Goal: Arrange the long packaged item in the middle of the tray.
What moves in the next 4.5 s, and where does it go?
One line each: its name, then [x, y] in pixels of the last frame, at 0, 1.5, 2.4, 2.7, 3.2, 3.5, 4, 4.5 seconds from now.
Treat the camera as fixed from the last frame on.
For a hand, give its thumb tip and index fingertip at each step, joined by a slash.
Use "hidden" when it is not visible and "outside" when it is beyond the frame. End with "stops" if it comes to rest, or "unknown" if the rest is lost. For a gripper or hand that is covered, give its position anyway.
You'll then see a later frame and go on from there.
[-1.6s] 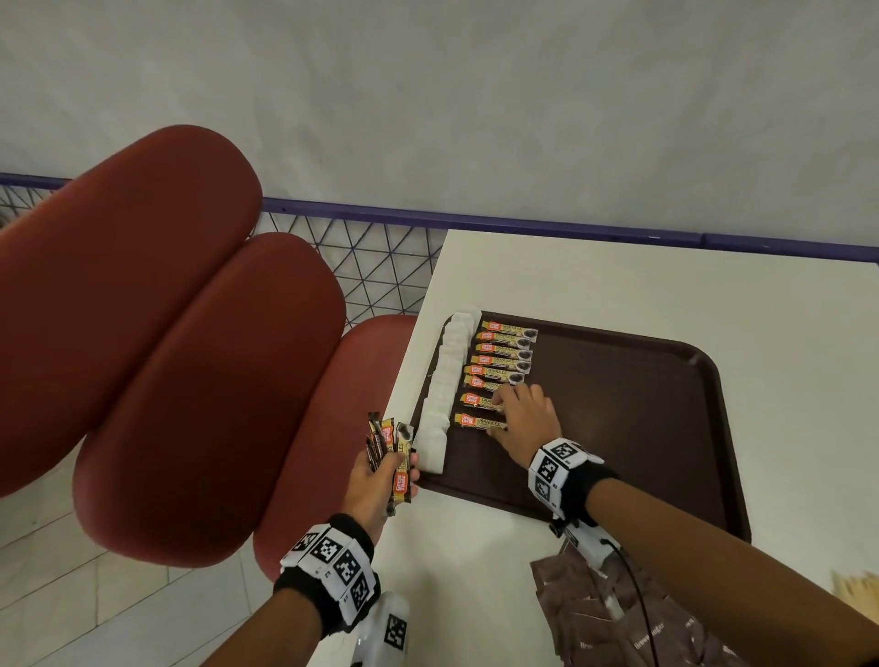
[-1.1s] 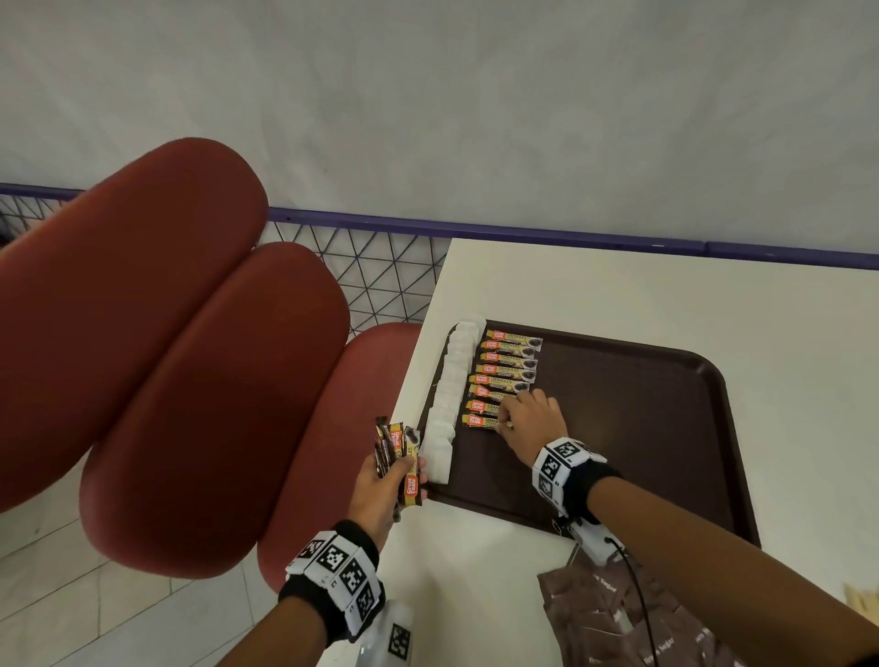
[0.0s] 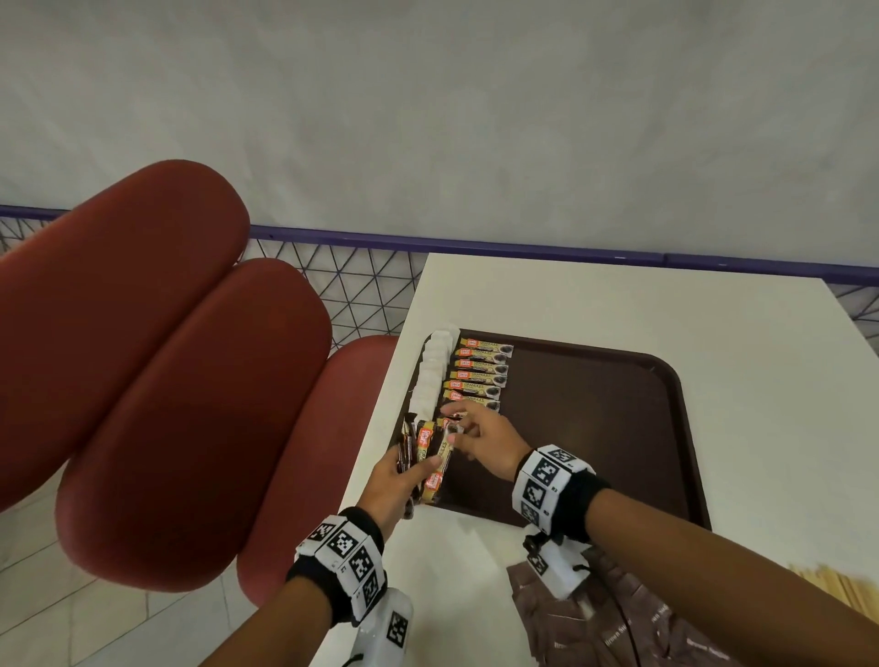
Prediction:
bunch of yellow coffee sticks: [415, 454] [391, 461] [393, 450] [396, 447] [375, 446] [373, 455] [388, 455] hidden
yellow coffee stick: [439, 465] [456, 439] hidden hidden hidden [457, 439] stops
yellow coffee stick: hidden hidden [447, 454] [449, 464] [468, 443] [460, 459] [455, 457] hidden
left hand: [439, 455]/[431, 447] [406, 465]/[407, 448] [422, 448]/[422, 443] [423, 441]/[420, 449] [400, 435]/[390, 453] [373, 444]/[379, 453] [395, 442]/[404, 447] [430, 440]/[438, 449]
right hand: [449, 433]/[441, 409] [472, 421]/[472, 414] [442, 435]/[451, 433] [433, 451]/[430, 441] [478, 454]/[482, 437] [470, 464]/[469, 443] [462, 451]/[468, 434] [457, 447]/[447, 462]

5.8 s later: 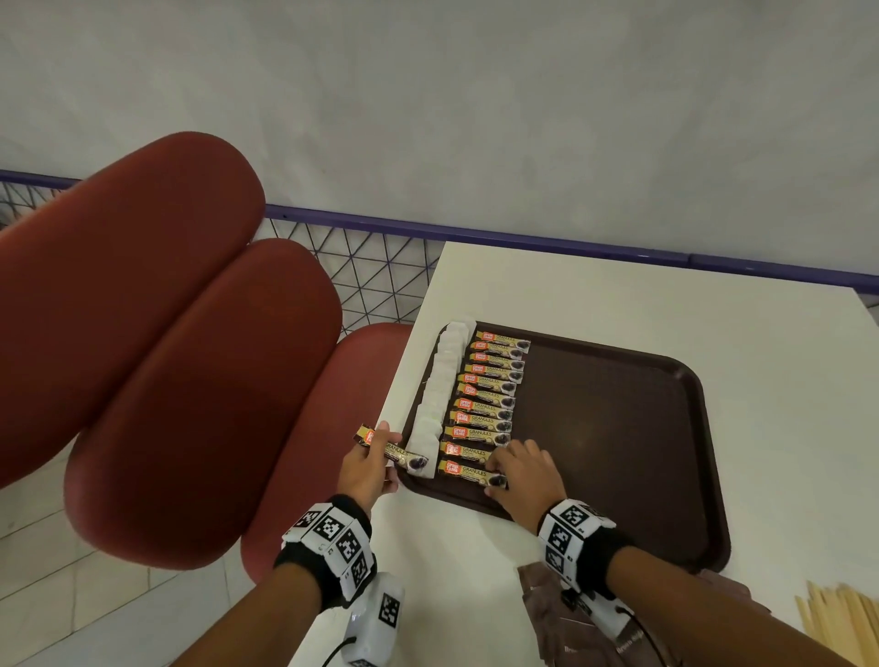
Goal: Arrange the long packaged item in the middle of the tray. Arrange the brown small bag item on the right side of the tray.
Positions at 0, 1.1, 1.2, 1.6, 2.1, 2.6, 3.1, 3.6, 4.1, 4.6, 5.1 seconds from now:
yellow coffee stick: [391, 450] [468, 455] [468, 454] [468, 484] stops
bunch of brown sugar packets: hidden hidden hidden hidden hidden [564, 591] [584, 602] [575, 602] [555, 598] [555, 579] [556, 586]
left hand: [384, 422]/[403, 438] [438, 434]/[433, 446] [438, 433]/[434, 445] [399, 437]/[404, 445] [397, 459]/[403, 457] [466, 534]/[473, 533] [555, 655]/[532, 530] [557, 643]/[544, 535] [540, 634]/[530, 560] [551, 611]/[532, 560] [543, 596]/[537, 560]
right hand: [481, 479]/[483, 457] [468, 463]/[468, 438] [470, 459]/[468, 438] [481, 488]/[480, 471] [478, 480]/[464, 475] [568, 511]/[551, 495] [638, 631]/[630, 552] [617, 616]/[604, 548] [571, 610]/[568, 540] [550, 623]/[558, 529] [552, 605]/[557, 565]

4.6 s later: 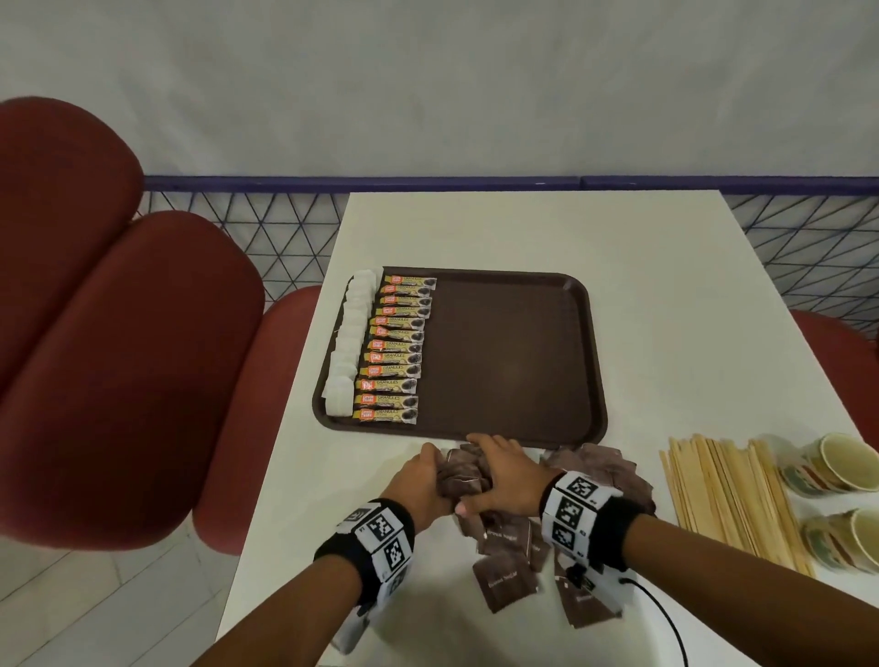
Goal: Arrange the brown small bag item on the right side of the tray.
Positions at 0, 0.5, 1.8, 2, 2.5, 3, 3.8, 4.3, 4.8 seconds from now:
bunch of brown sugar packets: [463, 476] [463, 481] [427, 426] [426, 411] [408, 401] [399, 379] [334, 349] [340, 344] [366, 345]
brown sugar packet: hidden hidden hidden hidden [429, 395] [448, 354] [453, 277] [452, 279] [450, 270]
left hand: [463, 503]/[443, 466] [454, 492]/[447, 464] [429, 410]/[454, 407] [425, 395]/[449, 393] [423, 396]/[427, 374] [413, 380]/[413, 359] [346, 349]/[345, 329] [351, 344]/[350, 324] [380, 344]/[373, 327]
right hand: [456, 510]/[465, 436] [460, 496]/[462, 464] [424, 411]/[413, 390] [433, 391]/[413, 371] [437, 399]/[439, 374] [450, 360]/[459, 343] [456, 280]/[463, 274] [458, 278]/[480, 262] [405, 318]/[404, 308]

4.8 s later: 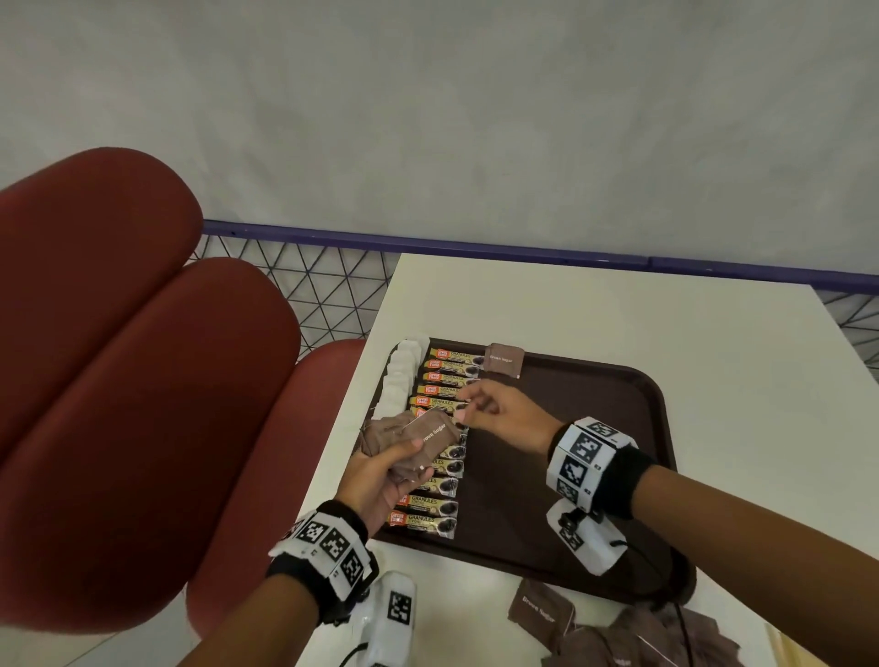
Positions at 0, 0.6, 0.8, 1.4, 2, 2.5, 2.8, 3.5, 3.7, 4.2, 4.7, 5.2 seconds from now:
bunch of brown sugar packets: [408, 441] [395, 452] [391, 448] [380, 444] [395, 445] [414, 447] [411, 453] [382, 449] [378, 448] [381, 449] [398, 446] [409, 450]
brown sugar packet: [431, 432] [513, 378] [514, 366] [501, 368] stops
brown sugar packet: hidden hidden hidden hidden [418, 443] [438, 445] [440, 448] [510, 373] [503, 377] stops
brown sugar packet: hidden hidden hidden hidden hidden hidden hidden [399, 441] [398, 440] [401, 440] [418, 439] [442, 440]
left hand: [424, 443]/[417, 418] [416, 448]/[421, 430] [403, 448]/[413, 426] [396, 444]/[402, 427] [408, 450]/[410, 429] [428, 455]/[427, 432] [422, 443]/[432, 429] [396, 448]/[401, 434] [395, 447]/[401, 433] [396, 447]/[399, 433] [412, 445]/[410, 427] [431, 448]/[436, 438]
right hand: [455, 413]/[454, 398] [517, 384]/[519, 378] [520, 376]/[531, 370] [506, 375]/[522, 371] [518, 375]/[534, 367] [462, 448]/[465, 434] [447, 460]/[457, 448] [523, 389]/[523, 383] [514, 382]/[515, 379] [503, 378]/[521, 356] [480, 389]/[490, 377] [443, 448]/[454, 438]

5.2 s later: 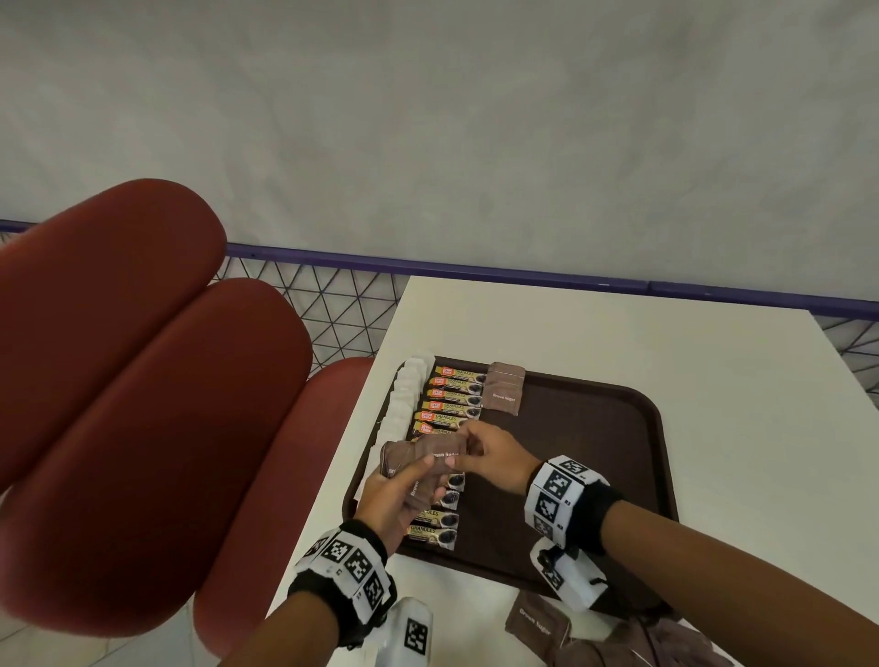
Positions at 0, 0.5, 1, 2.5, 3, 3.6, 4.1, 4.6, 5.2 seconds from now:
bunch of brown sugar packets: [412, 461] [388, 470] [374, 464] [402, 472] [391, 470] [391, 465] [402, 466] [410, 467] [397, 466]
brown sugar packet: [444, 452] [503, 407] [500, 407] [501, 397] stops
brown sugar packet: hidden hidden hidden [453, 454] [502, 416] [496, 415] [497, 407] stops
brown sugar packet: hidden hidden hidden hidden hidden [404, 457] [420, 458] [440, 459] [496, 422]
left hand: [433, 459]/[438, 451] [404, 466]/[408, 455] [390, 461]/[392, 455] [419, 474]/[426, 459] [409, 467]/[412, 459] [404, 470]/[406, 458] [414, 464]/[411, 450] [432, 464]/[431, 454] [410, 463]/[405, 451]
right hand: [445, 460]/[455, 450] [513, 412]/[520, 410] [513, 409]/[521, 406] [458, 459]/[458, 449] [513, 425]/[521, 423] [504, 417]/[519, 413] [485, 409]/[497, 402] [441, 467]/[439, 437] [508, 428]/[512, 428]

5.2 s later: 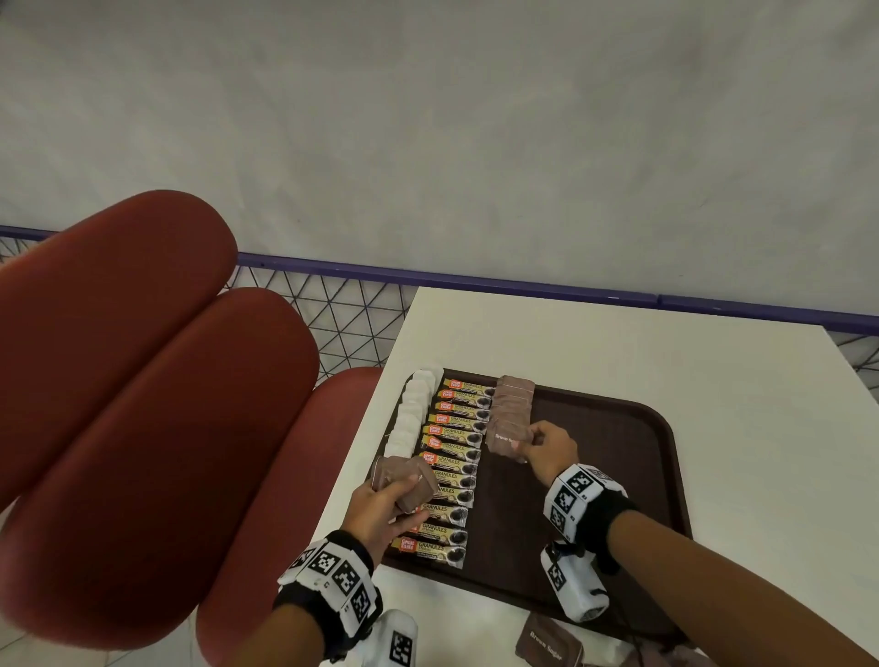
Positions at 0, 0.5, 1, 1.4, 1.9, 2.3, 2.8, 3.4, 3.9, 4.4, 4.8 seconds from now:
bunch of brown sugar packets: [405, 481] [402, 481] [404, 481] [414, 480] [400, 485] [399, 484] [399, 482] [408, 480] [401, 482] [386, 481] [388, 483]
brown sugar packet: hidden hidden [425, 476] [436, 477] [443, 475] [505, 447] stops
brown sugar packet: hidden hidden hidden hidden hidden hidden hidden [421, 477] [440, 480] [502, 465] [500, 468]
left hand: [418, 478]/[413, 466] [412, 475]/[414, 465] [417, 481]/[416, 469] [427, 480]/[422, 467] [417, 480]/[423, 474] [411, 483]/[417, 470] [411, 487]/[415, 473] [415, 483]/[416, 465] [426, 481]/[432, 471] [387, 472]/[395, 465] [395, 483]/[400, 470]
right hand: [517, 444]/[521, 443] [513, 441]/[526, 433] [511, 433]/[533, 421] [464, 451]/[465, 442] [451, 480]/[457, 475] [515, 449]/[523, 452] [505, 449]/[525, 451] [506, 449]/[509, 436] [443, 488]/[454, 482] [509, 461]/[514, 456] [508, 455]/[517, 447]

